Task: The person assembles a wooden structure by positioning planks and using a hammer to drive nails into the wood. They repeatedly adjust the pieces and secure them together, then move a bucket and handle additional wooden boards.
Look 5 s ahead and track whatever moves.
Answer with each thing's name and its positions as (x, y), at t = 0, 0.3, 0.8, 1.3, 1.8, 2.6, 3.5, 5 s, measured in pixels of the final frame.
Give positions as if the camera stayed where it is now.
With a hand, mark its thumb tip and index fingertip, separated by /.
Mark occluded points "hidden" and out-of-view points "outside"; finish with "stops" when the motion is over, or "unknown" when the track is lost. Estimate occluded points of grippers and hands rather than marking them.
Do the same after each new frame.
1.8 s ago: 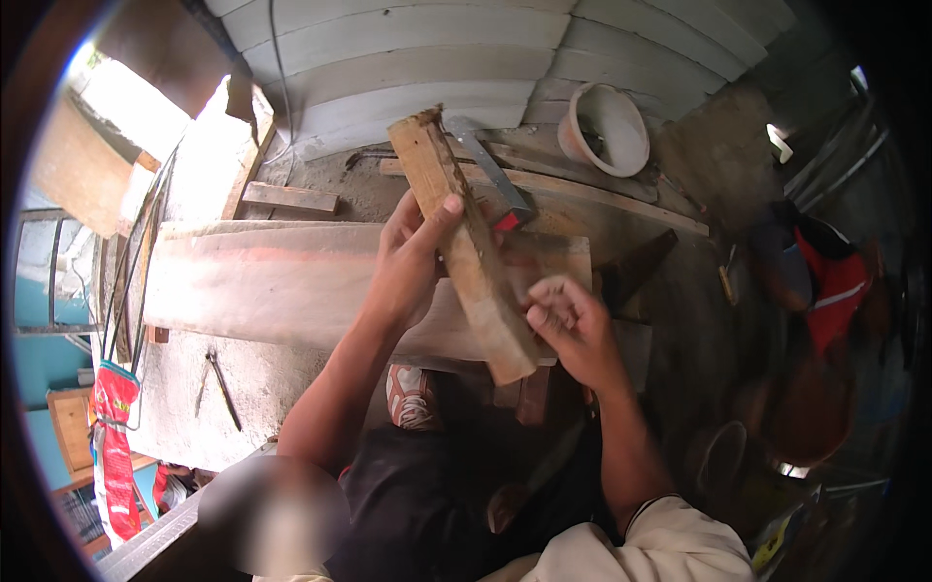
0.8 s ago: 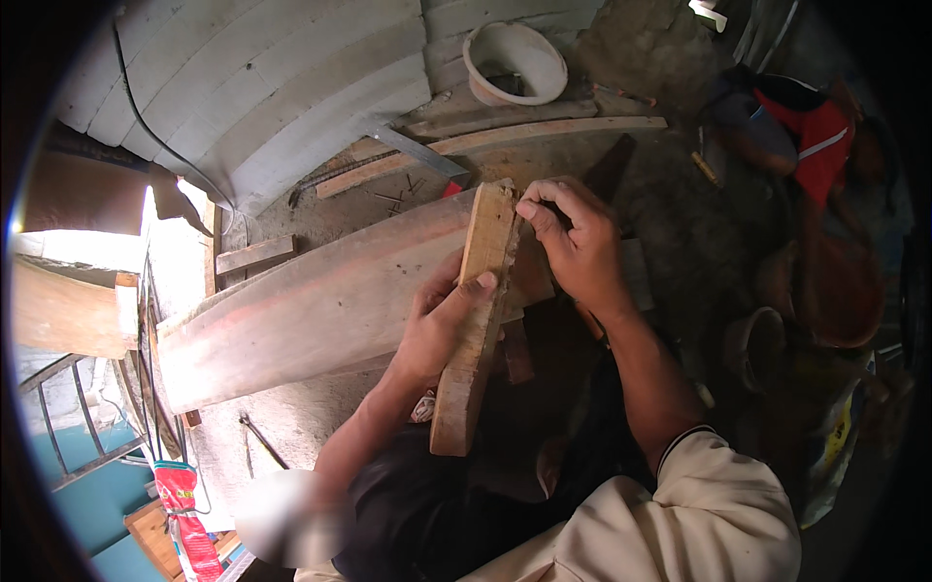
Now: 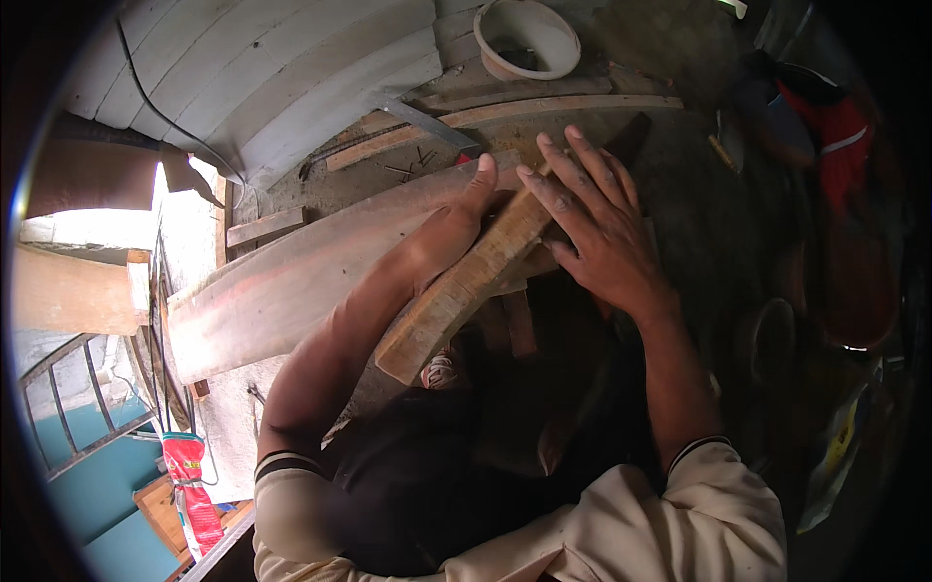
short wooden block: (473, 276) (568, 188) (571, 206) (578, 223) (592, 214) (574, 260) (521, 262) (504, 253)
wide wooden plank: (342, 269) (342, 269) (342, 269) (342, 269) (342, 269) (373, 253) (341, 243) (343, 254)
left hand: (479, 157)/(525, 204) (411, 79)/(445, 134) (476, 156)/(471, 153) (584, 242)/(635, 217) (556, 120)/(531, 136) (495, 144)/(473, 158) (461, 126)/(441, 148) (453, 146)/(446, 160)
right hand: (560, 234)/(528, 173) (576, 285)/(617, 251) (577, 296)/(607, 270) (662, 260)/(614, 245) (591, 295)/(581, 271) (584, 315)/(573, 312) (525, 339)/(520, 315) (485, 351)/(524, 298)

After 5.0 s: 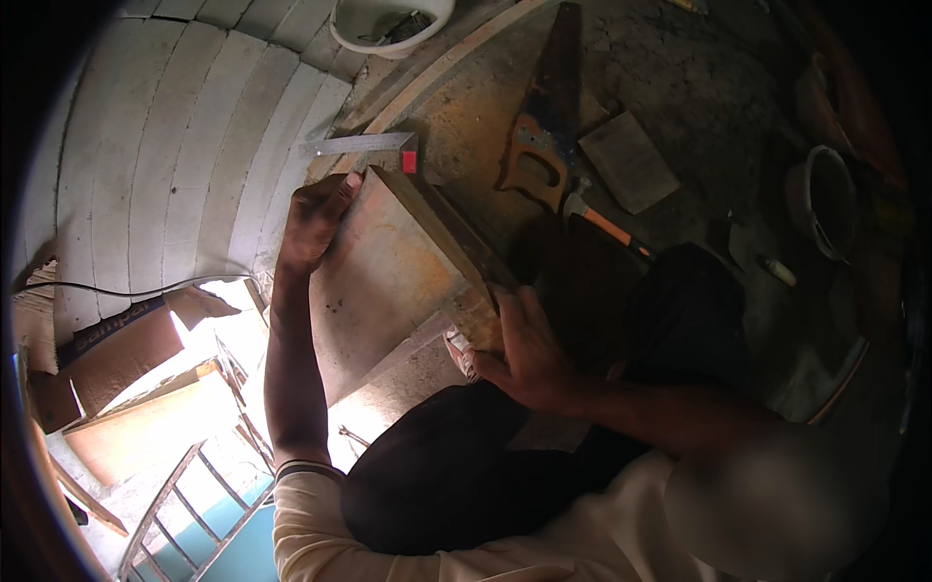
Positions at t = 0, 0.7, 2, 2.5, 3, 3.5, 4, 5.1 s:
short wooden block: (451, 250) (451, 251) (447, 247) (448, 246) (451, 244) (450, 246) (452, 248) (474, 323)
wide wooden plank: (357, 291) (360, 293) (362, 298) (361, 296) (359, 297) (363, 296) (360, 295) (377, 323)
left hand: (353, 178)/(364, 187) (352, 179)/(362, 190) (356, 181)/(359, 200) (352, 180)/(364, 183) (350, 181)/(362, 186) (354, 180)/(360, 196) (354, 180)/(361, 193) (382, 179)/(382, 188)
right hand: (473, 355)/(493, 285) (483, 357)/(494, 286) (480, 352)/(495, 278) (477, 356)/(492, 278) (473, 357)/(490, 281) (482, 355)/(491, 280) (486, 356)/(490, 281) (471, 164)/(473, 162)

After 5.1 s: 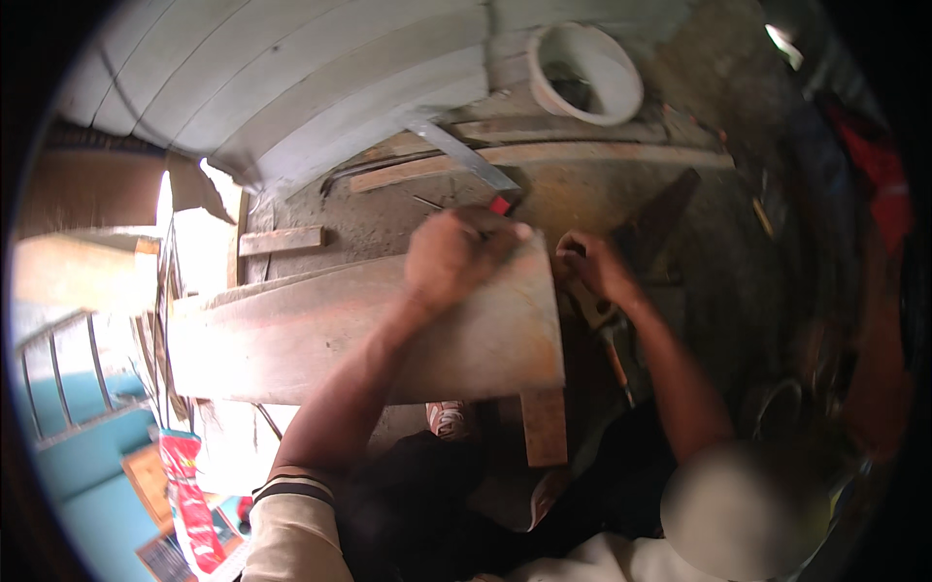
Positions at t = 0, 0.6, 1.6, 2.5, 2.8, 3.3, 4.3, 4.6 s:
orange-handled claw hammer: (616, 361) (616, 361) (616, 361) (616, 361) (650, 347) (593, 210) (573, 195) (611, 202)
metal nail: hidden (437, 204) (514, 187) hidden hidden (445, 201) (442, 210) (479, 231)
left hand: (521, 235)/(504, 237) (535, 240)/(526, 244) (506, 203)/(505, 200) (491, 198)/(482, 218) (457, 186)/(454, 212) (441, 186)/(453, 212) (453, 199)/(457, 214) (495, 222)/(494, 228)
right hand: (560, 257)/(560, 255) (447, 220)/(448, 214) (520, 190)/(516, 180) (637, 391)/(642, 387) (662, 375)/(669, 364) (627, 231)/(618, 224) (610, 207)/(595, 194) (629, 247)/(623, 235)

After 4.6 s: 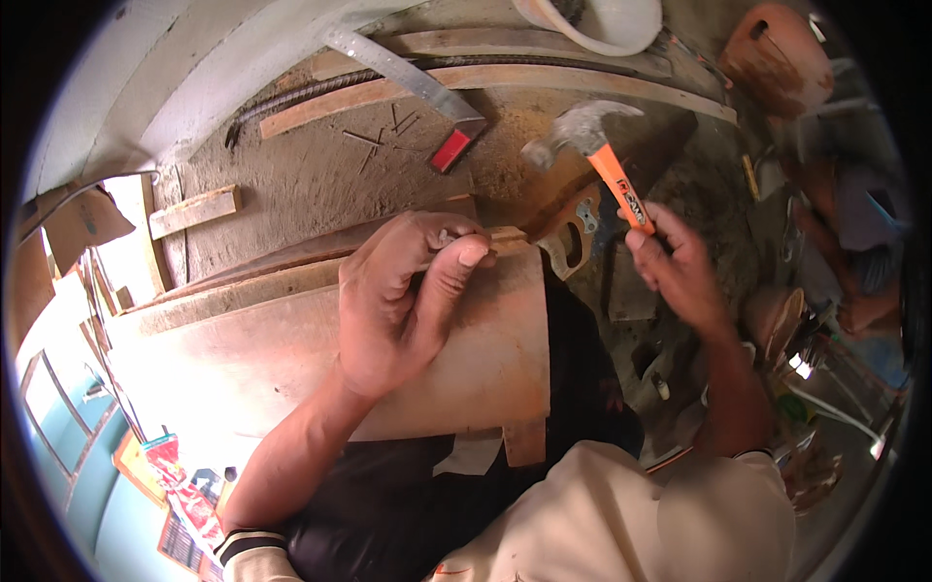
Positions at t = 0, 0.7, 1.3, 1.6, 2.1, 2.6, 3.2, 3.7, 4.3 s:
orange-handled claw hammer: (622, 189) (638, 332) (644, 366) (648, 391) (648, 458) (612, 424) (614, 444) (637, 459) (823, 555)
metal nail: (444, 237) hidden hidden hidden (490, 208) (506, 205) (514, 205) stops
left hand: (474, 250)/(470, 251) (476, 238)/(474, 227) (484, 234)/(476, 219) (508, 251)/(494, 230) (518, 263)/(479, 247) (515, 255)/(495, 231) (452, 180)/(433, 154) (460, 175)/(442, 148) (470, 186)/(444, 154)
right hand: (630, 240)/(621, 214) (619, 380)/(618, 331) (614, 408)/(622, 365) (619, 426)/(635, 378) (619, 461)/(655, 418) (609, 426)/(634, 380) (617, 434)/(642, 383) (640, 434)/(665, 382) (788, 470)/(792, 423)

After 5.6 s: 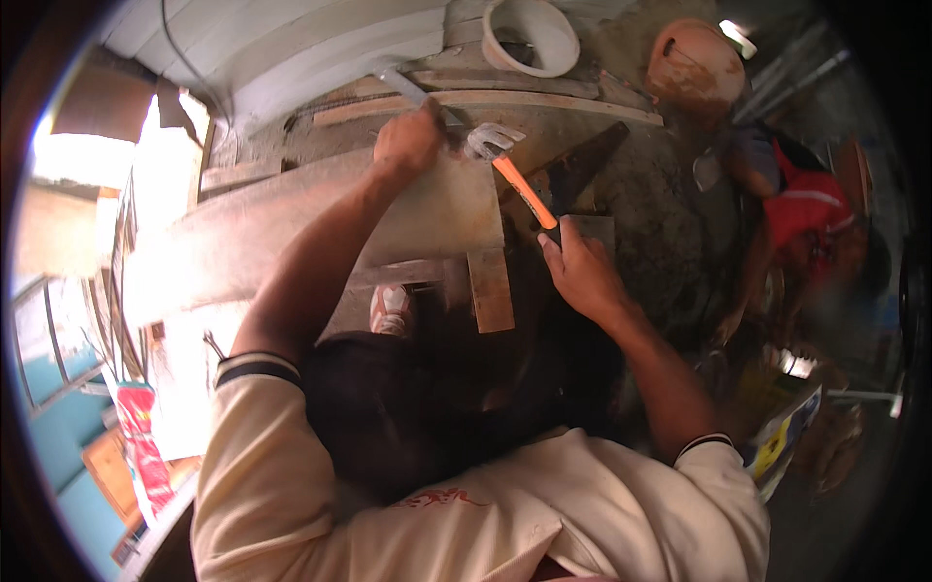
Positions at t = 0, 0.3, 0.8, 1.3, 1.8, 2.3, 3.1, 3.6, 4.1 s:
short wooden block: (489, 282) (489, 282) (485, 285) (484, 286) (484, 286) (484, 286) (483, 270) (485, 256) (481, 272)
wide wooden plank: (320, 226) (320, 226) (320, 226) (320, 226) (320, 226) (319, 221) (314, 209) (311, 197) (307, 191)
orange-handled claw hammer: (526, 194) (562, 245) (544, 268) (544, 268) (614, 267) (603, 277) (650, 283) (579, 279) (564, 304)
left hand: (441, 124)/(429, 117) (458, 121)/(439, 127) (459, 124)/(433, 145) (458, 126)/(432, 141) (434, 136)/(410, 138) (355, 267)/(373, 304) (346, 225)/(356, 216) (340, 218)/(353, 211) (331, 224)/(342, 213)
right hand: (537, 245)/(552, 244) (520, 291)/(534, 291) (495, 316)/(517, 307) (508, 307)/(516, 306) (593, 307)/(594, 300) (593, 320)/(596, 317) (627, 339)/(632, 323) (587, 327)/(597, 310) (573, 324)/(586, 308)

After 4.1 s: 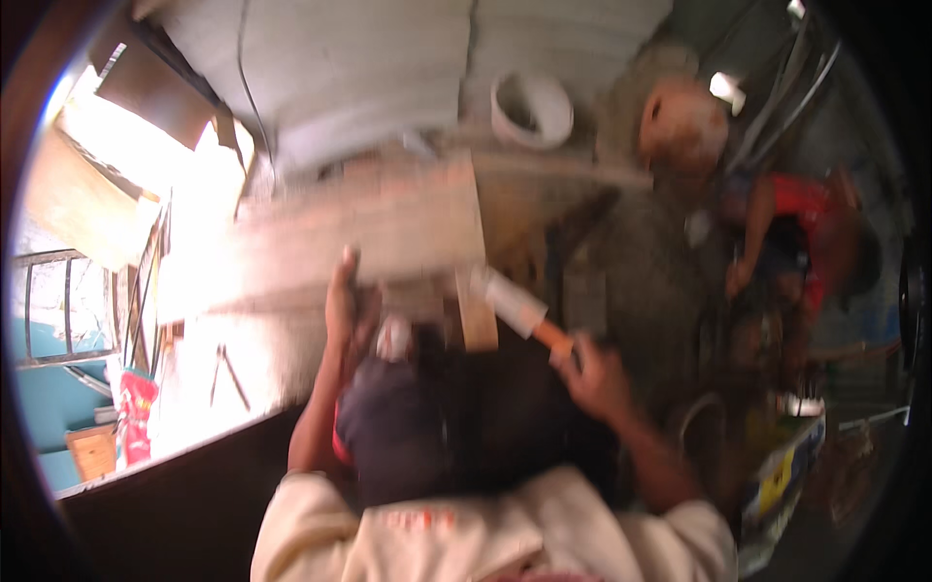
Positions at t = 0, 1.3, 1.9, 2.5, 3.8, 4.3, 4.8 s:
short wooden block: (476, 306) (468, 257) (474, 268) stops
wide wooden plank: (332, 233) (329, 233) (321, 252) (314, 209) (326, 198) stops
orange-handled claw hammer: (548, 333) (502, 317) (508, 209) (494, 124) (556, 323) (525, 232) (560, 224)
left hand: (352, 252)/(362, 247) (320, 254)/(325, 244) (334, 283)/(333, 280) (380, 212)/(366, 151) (390, 182)/(385, 127) stops
right hand: (555, 350)/(568, 337) (529, 348)/(547, 344) (477, 281)/(483, 249) (463, 188)/(484, 180) (536, 267)/(556, 268) (549, 234)/(562, 238) (544, 243)/(563, 254)

